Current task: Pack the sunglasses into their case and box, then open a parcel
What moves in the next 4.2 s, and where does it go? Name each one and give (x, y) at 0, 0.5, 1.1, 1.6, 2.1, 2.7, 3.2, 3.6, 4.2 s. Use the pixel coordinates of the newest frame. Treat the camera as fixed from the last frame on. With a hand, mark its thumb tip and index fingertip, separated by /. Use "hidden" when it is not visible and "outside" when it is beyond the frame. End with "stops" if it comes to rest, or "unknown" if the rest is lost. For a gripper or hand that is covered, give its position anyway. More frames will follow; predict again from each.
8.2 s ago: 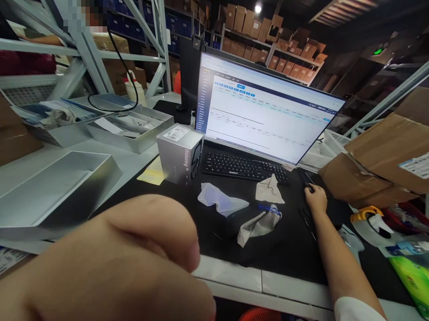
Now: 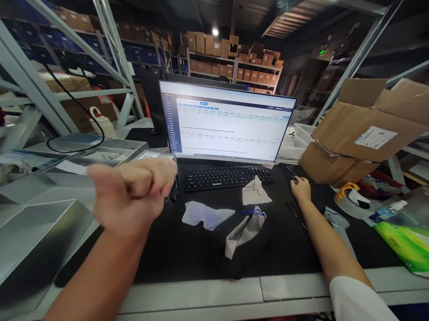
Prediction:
left hand: (89, 163)/(136, 193) (214, 188)/(207, 180) (212, 193)/(204, 183) (214, 190)/(209, 180) (214, 191)/(209, 181) (213, 190)/(207, 181) (214, 190)/(208, 181) stops

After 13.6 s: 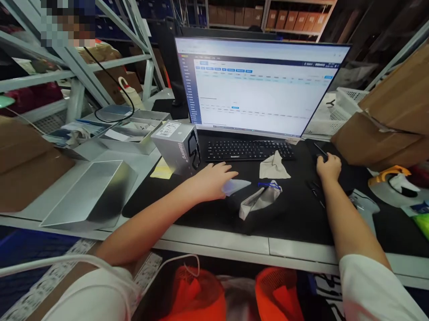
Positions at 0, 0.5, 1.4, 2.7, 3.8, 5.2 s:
blue mirrored lens in translucent white sleeve: (235, 186) (234, 182) (229, 172) (242, 167) (264, 169) (246, 168)
left hand: (222, 193)/(237, 174) (218, 181)/(227, 173) (214, 175)/(217, 160) (219, 179)/(221, 164) (253, 176)/(246, 143) (235, 161)/(234, 150)
right hand: (320, 158)/(326, 153) (316, 160)/(320, 155) (333, 134)/(331, 129) (267, 156)/(264, 157) (279, 158)/(274, 158) (244, 150)/(244, 157)

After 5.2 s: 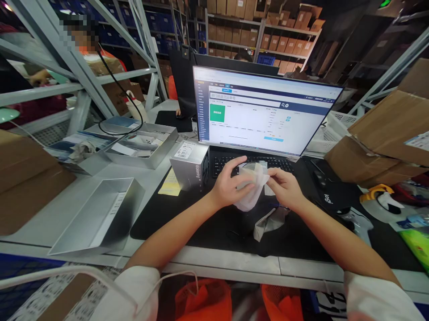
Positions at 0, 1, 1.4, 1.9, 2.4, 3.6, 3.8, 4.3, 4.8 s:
blue mirrored lens in translucent white sleeve: (252, 185) (250, 186) (239, 177) (269, 188) (252, 194) (243, 190) (241, 191) (243, 196) (240, 196)
blue-edged lens in grey sleeve: (269, 221) (269, 221) (269, 221) (269, 221) (269, 221) (269, 218) (266, 219) (305, 180) (277, 207)
left hand: (255, 187)/(251, 175) (246, 173)/(248, 174) (236, 165)/(240, 166) (264, 193)/(271, 190) (266, 197)/(271, 189) (245, 173)/(248, 179) (244, 174)/(246, 173) (248, 177)/(252, 176) (245, 174)/(242, 177)
right hand: (263, 177)/(260, 181) (263, 175)/(258, 176) (309, 171)/(306, 169) (314, 177)/(320, 172) (313, 176)/(320, 170) (289, 218)/(284, 216) (283, 215)/(279, 216) (336, 160)/(331, 163) (285, 223)/(283, 231)

